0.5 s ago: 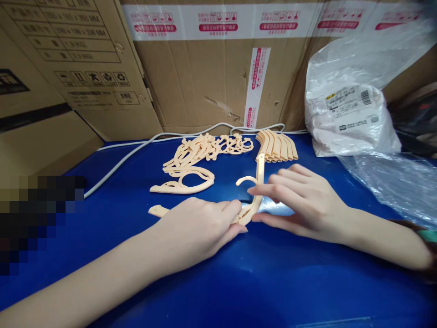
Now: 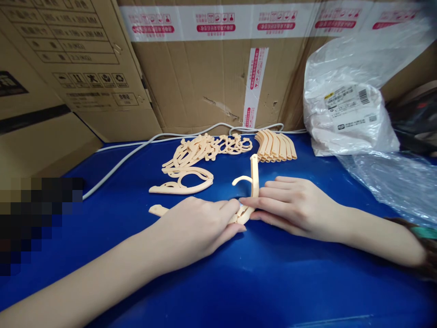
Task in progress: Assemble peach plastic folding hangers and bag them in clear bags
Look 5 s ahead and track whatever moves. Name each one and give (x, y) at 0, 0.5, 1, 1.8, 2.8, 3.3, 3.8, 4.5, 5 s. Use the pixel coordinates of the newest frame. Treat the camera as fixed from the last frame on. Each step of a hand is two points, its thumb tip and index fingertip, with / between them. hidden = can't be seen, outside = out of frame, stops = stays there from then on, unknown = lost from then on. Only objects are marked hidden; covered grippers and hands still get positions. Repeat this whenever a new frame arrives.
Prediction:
peach folding hanger with hook: (247, 210) (271, 206) (271, 196) (272, 198) (274, 198) (269, 200) (274, 204) (272, 206) (267, 206)
peach hanger arm extension clip: (174, 164) (174, 164) (174, 164) (174, 164) (174, 164) (175, 161) (176, 159) (220, 163) (235, 182)
left hand: (237, 225)/(222, 230) (242, 233)/(237, 230) (232, 200)/(229, 201) (229, 201)/(226, 204) (232, 202)/(230, 203) (192, 160)/(186, 163) (178, 162)/(170, 165) (214, 166)/(212, 164) (224, 175)/(223, 182)
right hand: (255, 217)/(244, 204) (264, 185)/(264, 186) (270, 176)/(264, 181) (267, 180)/(263, 184) (267, 184)/(263, 185) (265, 186)/(261, 186) (269, 187)/(262, 187) (267, 192)/(263, 192) (263, 198)/(261, 190)

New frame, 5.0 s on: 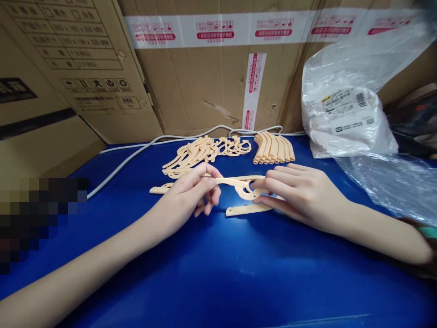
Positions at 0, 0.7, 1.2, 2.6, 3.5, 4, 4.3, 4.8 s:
peach folding hanger with hook: (262, 207) (261, 207) (264, 184) (278, 171) (274, 177) (277, 171) stops
peach hanger arm extension clip: (231, 183) (231, 214) (226, 199) (226, 204) (227, 209) stops
left hand: (220, 177)/(220, 183) (235, 219)/(219, 227) (226, 201)/(215, 216) (228, 207)/(218, 220) (233, 207)/(218, 213) (237, 209)/(218, 222) (237, 206)/(220, 224) (242, 218)/(222, 226)
right hand: (258, 198)/(257, 191) (250, 217)/(250, 206) (251, 218)/(253, 217) (253, 212)/(253, 206) (253, 210)/(251, 208) (257, 210)/(255, 206) (256, 212)/(256, 207) (255, 214)/(252, 206)

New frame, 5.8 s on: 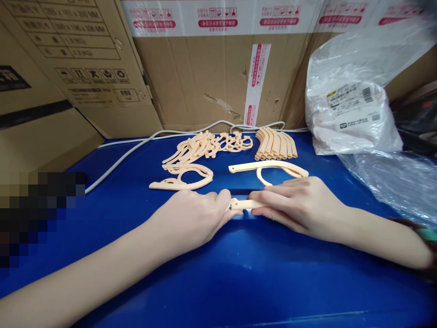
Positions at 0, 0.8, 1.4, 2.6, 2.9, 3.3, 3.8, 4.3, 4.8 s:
left hand: (234, 207)/(217, 212) (237, 210)/(217, 217) (239, 212)/(215, 222) (236, 205)/(217, 209) (232, 206)/(216, 212) (230, 208)/(215, 215) (230, 211)/(213, 221) (234, 208)/(218, 213) (234, 210)/(228, 213)

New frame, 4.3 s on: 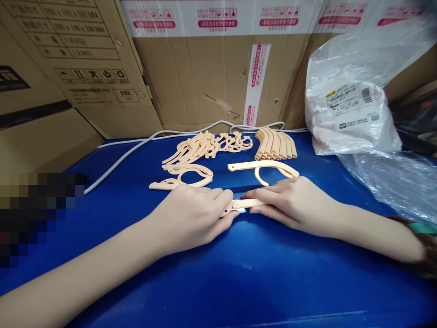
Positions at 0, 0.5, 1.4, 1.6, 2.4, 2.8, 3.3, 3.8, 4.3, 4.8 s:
peach folding hanger with hook: (274, 168) (272, 172) (275, 209) (276, 210) (274, 205) (272, 203) (273, 203) (274, 203) (259, 227) (246, 226)
peach hanger arm extension clip: (227, 210) (228, 212) (226, 218) (228, 221) (243, 190) (242, 190) (247, 193) (244, 203) (237, 189) (237, 188)
left hand: (234, 208)/(218, 213) (233, 210)/(228, 213) (226, 218)/(226, 226) (225, 225)/(231, 228) (227, 200)/(238, 200) (225, 198)/(235, 200) (238, 214)/(235, 201) (236, 211)/(241, 210) (227, 199)/(237, 202) (232, 202)/(231, 200)
right hand: (254, 209)/(249, 203) (255, 214)/(247, 204) (259, 181)/(259, 187) (259, 181)/(257, 187) (268, 172)/(257, 173) (267, 172)/(258, 170) (269, 174)/(263, 172) (270, 175)/(262, 173) (256, 202)/(259, 201) (255, 212)/(258, 209)

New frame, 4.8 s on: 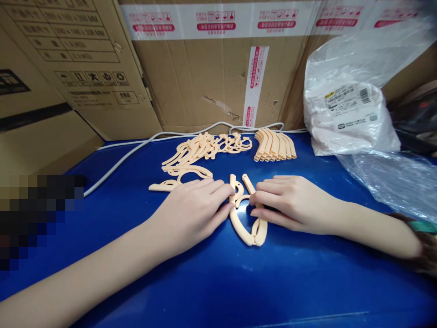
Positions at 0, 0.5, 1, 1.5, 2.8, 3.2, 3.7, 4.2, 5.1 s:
peach folding hanger with hook: (246, 228) (232, 224) (223, 214) (224, 202) (226, 201) (226, 202) (230, 205) (231, 198) (235, 201)
peach hanger arm extension clip: (236, 190) (241, 195) (241, 187) (246, 184) (247, 184) (247, 183) (245, 182) (240, 182) (246, 181)
peach hanger arm extension clip: hidden hidden hidden hidden (176, 159) (175, 140) (238, 166) (261, 189) (281, 182)
left hand: (232, 204)/(230, 201) (227, 199)/(233, 199) (222, 188)/(225, 194) (191, 160)/(197, 158) (172, 158)/(168, 162) (168, 151)/(165, 153) (232, 181)/(225, 192) (246, 218)/(246, 223) (246, 228)/(243, 211)
right hand: (254, 214)/(257, 210) (253, 209)/(257, 203) (254, 242)/(256, 236) (251, 218)/(253, 214) (254, 219)/(251, 213) (253, 219)/(251, 213) (254, 216)/(242, 193) (256, 192)/(248, 190) (282, 189)/(286, 190)

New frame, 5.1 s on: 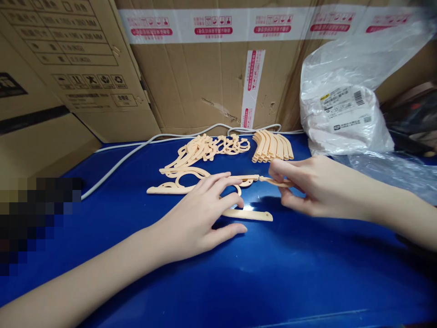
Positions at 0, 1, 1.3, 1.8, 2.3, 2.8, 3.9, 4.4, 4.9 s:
peach folding hanger with hook: (234, 202) (235, 194) (235, 192) (234, 192) (234, 192) (234, 194) (234, 195) (234, 198) (235, 200)
peach hanger arm extension clip: (279, 183) (280, 190) (272, 187) (269, 186) (270, 187) (272, 191) (271, 194) (277, 201) (279, 208)
left hand: (244, 229)/(242, 212) (241, 201)/(235, 208) (239, 200)/(245, 207) (238, 199)/(240, 210) (238, 202)/(244, 204) (238, 203)/(245, 204) (237, 205)/(242, 209) (238, 206)/(241, 213) (238, 211)/(241, 212)
right hand: (280, 190)/(283, 191) (271, 199)/(284, 214) (268, 194)/(285, 207) (266, 193)/(279, 200) (267, 195)/(281, 197) (268, 197)/(283, 198) (267, 201)/(281, 202) (264, 205)/(285, 208) (265, 209)/(286, 213)

